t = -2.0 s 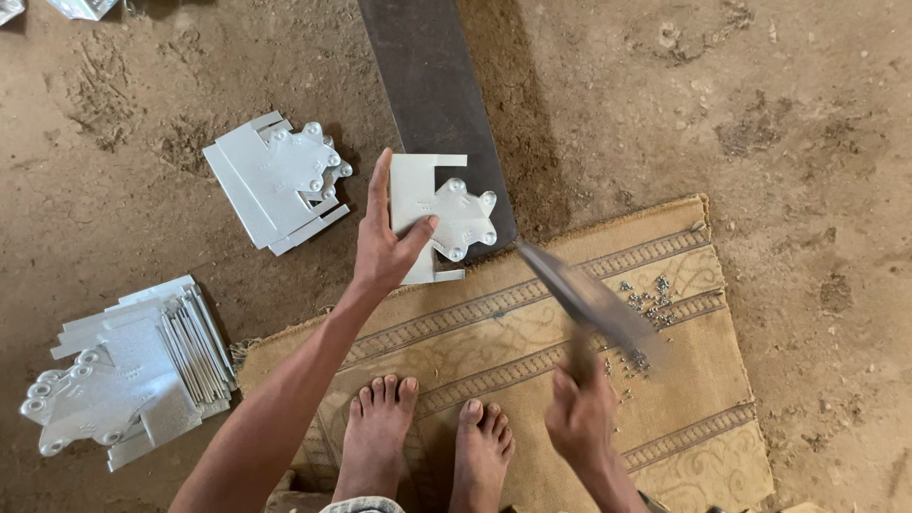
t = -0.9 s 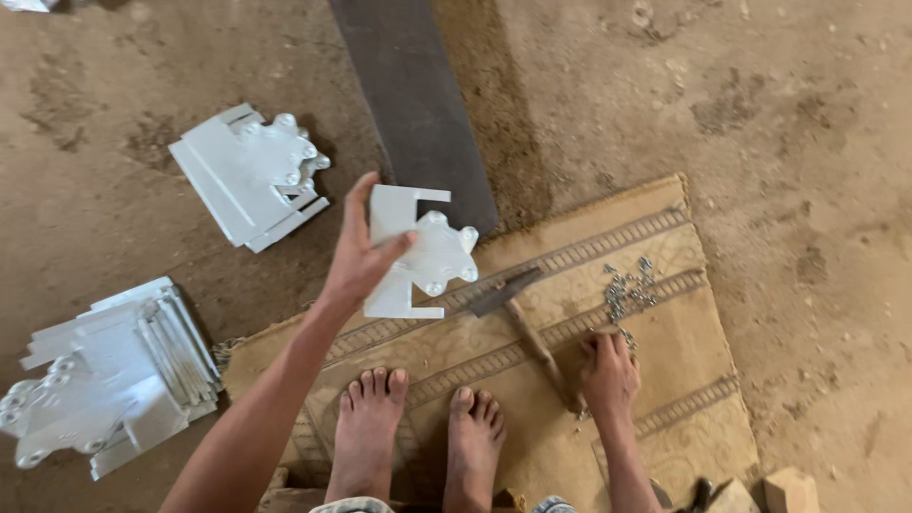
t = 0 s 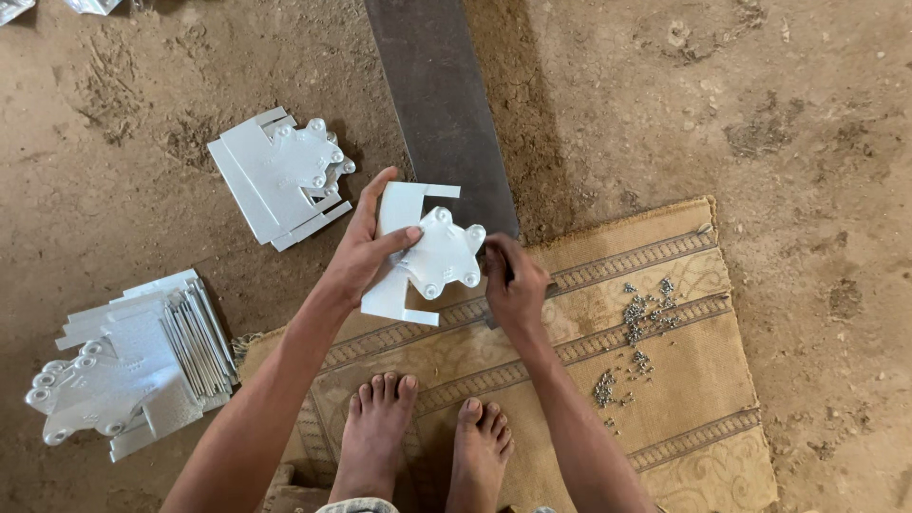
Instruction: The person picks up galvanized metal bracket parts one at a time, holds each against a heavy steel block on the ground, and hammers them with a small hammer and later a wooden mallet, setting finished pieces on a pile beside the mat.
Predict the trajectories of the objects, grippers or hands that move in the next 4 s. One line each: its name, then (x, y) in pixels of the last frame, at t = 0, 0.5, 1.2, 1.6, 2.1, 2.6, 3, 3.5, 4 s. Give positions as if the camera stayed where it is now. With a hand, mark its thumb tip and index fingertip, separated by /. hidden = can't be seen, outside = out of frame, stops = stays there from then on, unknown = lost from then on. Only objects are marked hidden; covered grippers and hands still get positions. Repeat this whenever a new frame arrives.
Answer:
small hammer with wooden handle: (539, 302) (543, 341) (706, 375) (546, 334) (548, 335) (548, 335) (560, 335) (538, 299) (593, 325)
galvanized metal bracket with star plate: (420, 252) (433, 255) (432, 252) (429, 254) (442, 271) stops
left hand: (420, 234)/(393, 171) (434, 240)/(405, 173) (432, 237)/(407, 171) (427, 236)/(404, 171) (443, 253)/(422, 189) (436, 263)/(425, 194) (448, 258)/(436, 193) (446, 257)/(431, 190) (439, 260)/(426, 195)
right hand: (487, 250)/(483, 240) (558, 392)/(559, 397) (618, 406)/(623, 404) (532, 367)/(546, 364) (603, 346)/(610, 345) (485, 283)/(497, 251) (570, 397)/(575, 396) (566, 385)/(568, 387) (575, 398)/(580, 387)

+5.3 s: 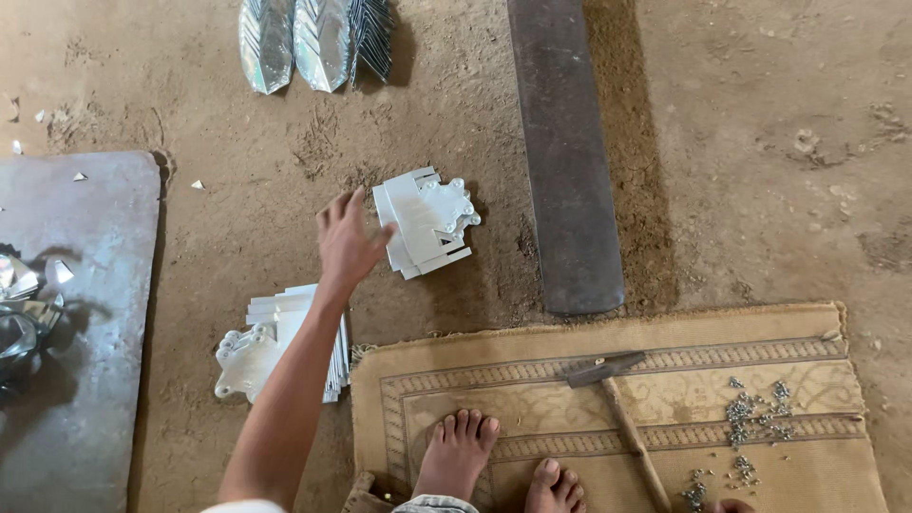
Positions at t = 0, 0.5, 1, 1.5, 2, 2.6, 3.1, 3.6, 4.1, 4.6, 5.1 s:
small hammer with wooden handle: (624, 416) (624, 416) (624, 416) (662, 393) (723, 413) (622, 424) (647, 419) (647, 419) (647, 419) (656, 399) (686, 380)
galvanized metal bracket with star plate: (428, 217) (425, 213) (558, 266) (565, 271) (566, 271) (550, 283) stops
left hand: (395, 227)/(358, 184) (418, 222)/(381, 171) (549, 254)/(515, 207) (561, 265)/(527, 205) (558, 265)/(528, 203) (550, 277)/(521, 214) (547, 279)/(516, 217) (546, 278)/(517, 220) (548, 275)/(516, 226) (548, 277)/(519, 218) (545, 276)/(517, 217)
right hand: (700, 469)/(713, 466) (682, 463)/(685, 455) (602, 353)/(625, 335) (666, 479)/(659, 480) (713, 476)/(728, 467) (635, 463)/(648, 461) (719, 450)/(726, 452) (720, 447)/(727, 442) (617, 334)/(626, 310) (663, 493)/(646, 487) (687, 465)/(702, 462)

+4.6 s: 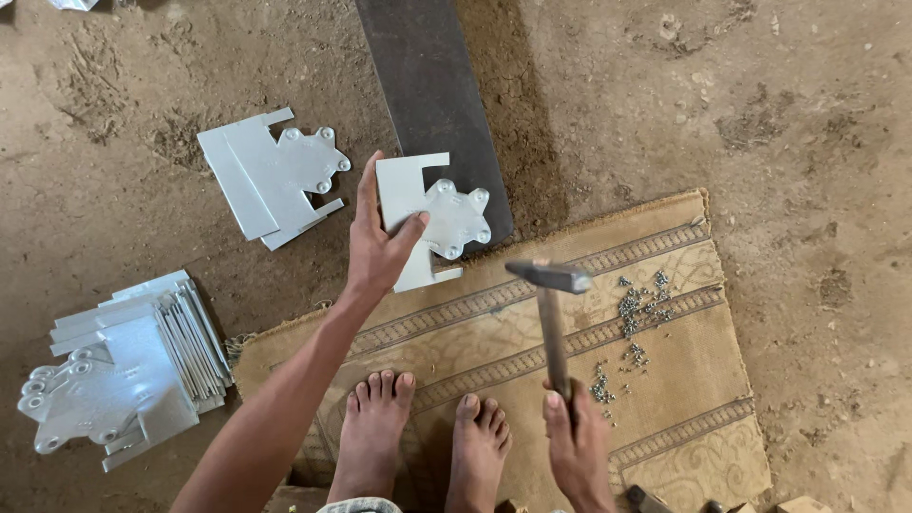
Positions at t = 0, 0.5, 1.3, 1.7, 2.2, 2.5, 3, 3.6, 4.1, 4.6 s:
small hammer with wooden handle: (551, 316) (568, 305) (519, 346) (519, 346) (519, 346) (519, 344) (577, 331) (527, 293) (642, 402) (644, 327)
galvanized metal bracket with star plate: (429, 221) (427, 221) (418, 249) (433, 252) stops
left hand: (422, 217)/(376, 153) (419, 216)/(372, 152) (415, 230)/(392, 192) (436, 237)/(395, 175) (421, 231)/(381, 164) (437, 234)/(397, 161) stops
right hand: (567, 400)/(553, 396) (578, 383)/(592, 374) (591, 371)/(594, 365) (605, 350)/(609, 348) (497, 267)/(505, 247) (532, 382)/(549, 378) (560, 382)/(565, 370) (545, 368)/(551, 364) (564, 361)/(565, 360) (587, 386)/(583, 382)

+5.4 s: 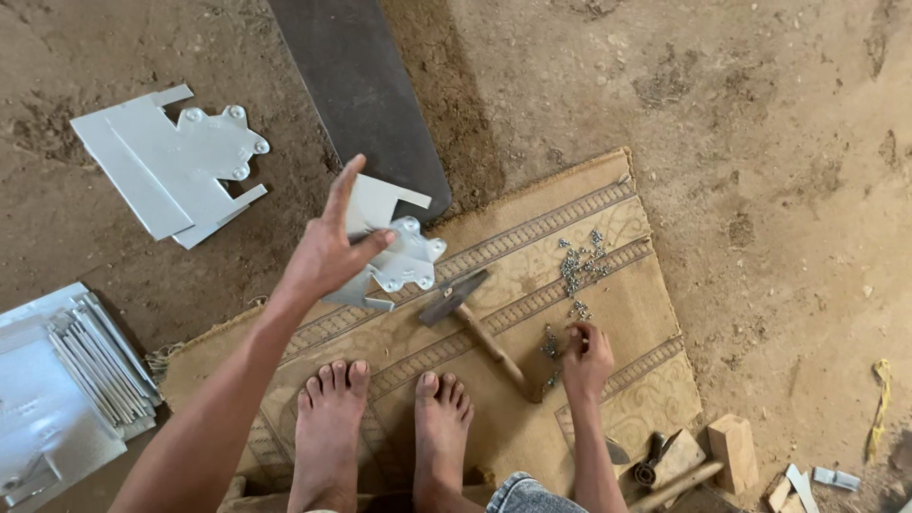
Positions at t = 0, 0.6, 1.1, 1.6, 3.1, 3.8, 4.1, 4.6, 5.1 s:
small hammer with wooden handle: (482, 335) (482, 335) (475, 320) (593, 375) (481, 304) (481, 304) (481, 304) (481, 304) (579, 330)
galvanized metal bracket with star plate: (385, 247) (381, 239) (386, 237) (383, 237) (10, 415) stops
galvanized metal bracket with star plate: (168, 161) (168, 161) (168, 161) (168, 161) (168, 161) (184, 187) (261, 175) (380, 177) (378, 176)
left hand: (391, 236)/(352, 157) (394, 226)/(361, 141) (398, 228)/(363, 148) (397, 226)/(361, 146) (124, 221)/(50, 168) (113, 180)/(95, 157) (244, 175)/(204, 142) (380, 170)/(308, 111) (379, 170)/(304, 111)
right hand: (576, 327)/(574, 320) (450, 288)/(448, 282) (465, 324)/(487, 297) (543, 384)/(538, 370) (544, 345)/(553, 347) (571, 349)/(580, 350) (501, 288)/(504, 278) (466, 309)/(490, 280) (540, 368)/(531, 354)

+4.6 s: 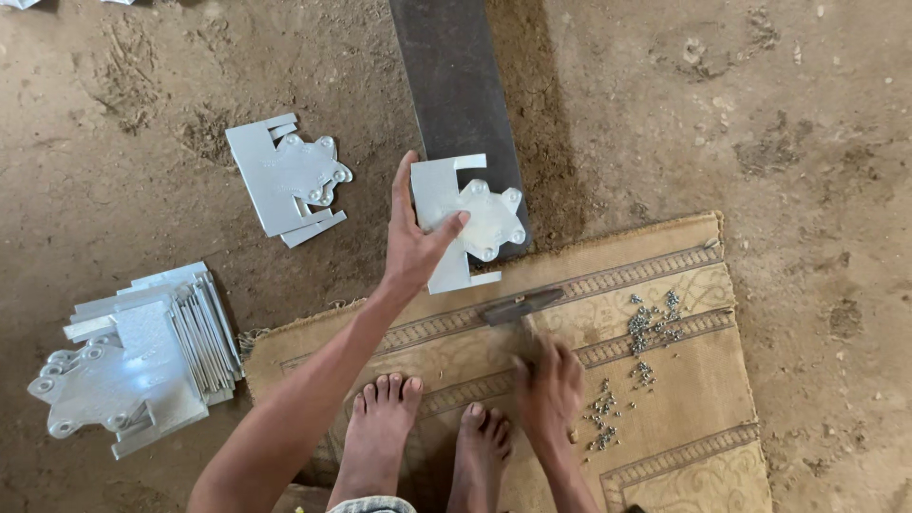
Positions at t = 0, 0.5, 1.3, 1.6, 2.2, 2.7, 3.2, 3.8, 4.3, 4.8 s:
small hammer with wooden handle: (537, 349) (644, 413) (550, 335) (549, 360) (549, 360) (549, 360) (594, 360) (770, 456) (653, 345) (517, 349)
galvanized metal bracket with star plate: (463, 222) (461, 221) (457, 222) (447, 236) (452, 233) (450, 229) (449, 231) (450, 232) (450, 235) (445, 242)
left hand: (465, 217)/(409, 155) (464, 215)/(406, 155) (460, 217)/(409, 155) (455, 235)/(408, 167) (454, 228)/(410, 164) (452, 221)/(409, 164) (451, 228)/(410, 163) (448, 226)/(408, 160) (446, 227)/(405, 163) (447, 235)/(413, 168)
right hand: (522, 359)/(551, 334) (595, 444)/(587, 426) (541, 368)/(546, 362) (600, 386)/(600, 384) (570, 323)/(573, 321) (525, 300)/(534, 283) (579, 428)/(575, 423) (627, 445)/(623, 430) (607, 420)/(627, 412) (520, 384)/(531, 384)

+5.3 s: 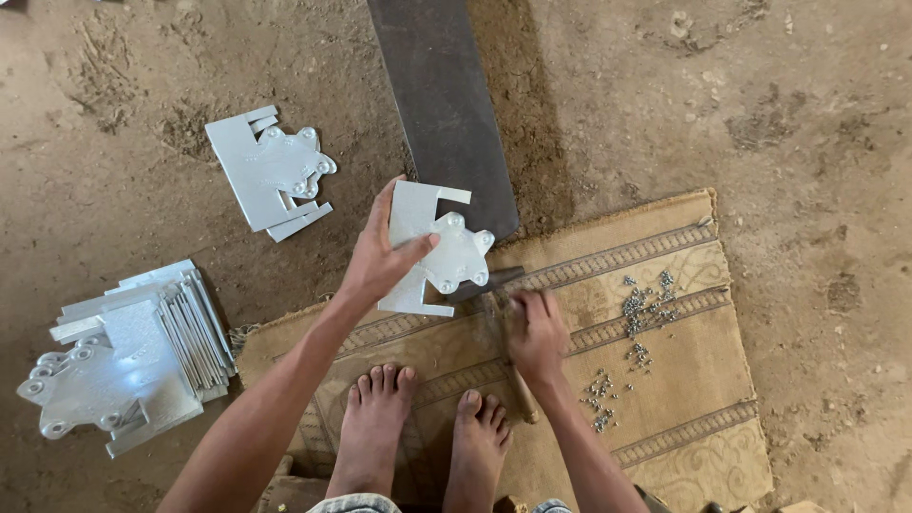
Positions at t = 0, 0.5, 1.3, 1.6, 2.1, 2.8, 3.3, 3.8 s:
small hammer with wooden handle: (506, 342) (506, 342) (571, 317) (665, 436) (541, 328) (541, 328) (538, 339) (517, 286)
galvanized metal bracket with star plate: (433, 249) (432, 244) (427, 241) (426, 240) (440, 263) (433, 274) (449, 257) (447, 257)
left hand: (436, 238)/(398, 176) (433, 235)/(401, 170) (430, 233)/(398, 165) (430, 231)/(400, 163) (447, 257)/(419, 177) (441, 269)/(429, 188) (459, 253)/(435, 172) (461, 251)/(437, 171)
right hand: (515, 298)/(516, 291) (505, 362)/(519, 335) (583, 386)/(597, 378) (636, 416)/(619, 391) (614, 367)/(616, 364) (485, 266)/(482, 249) (551, 389)/(560, 390) (545, 363)/(553, 365)

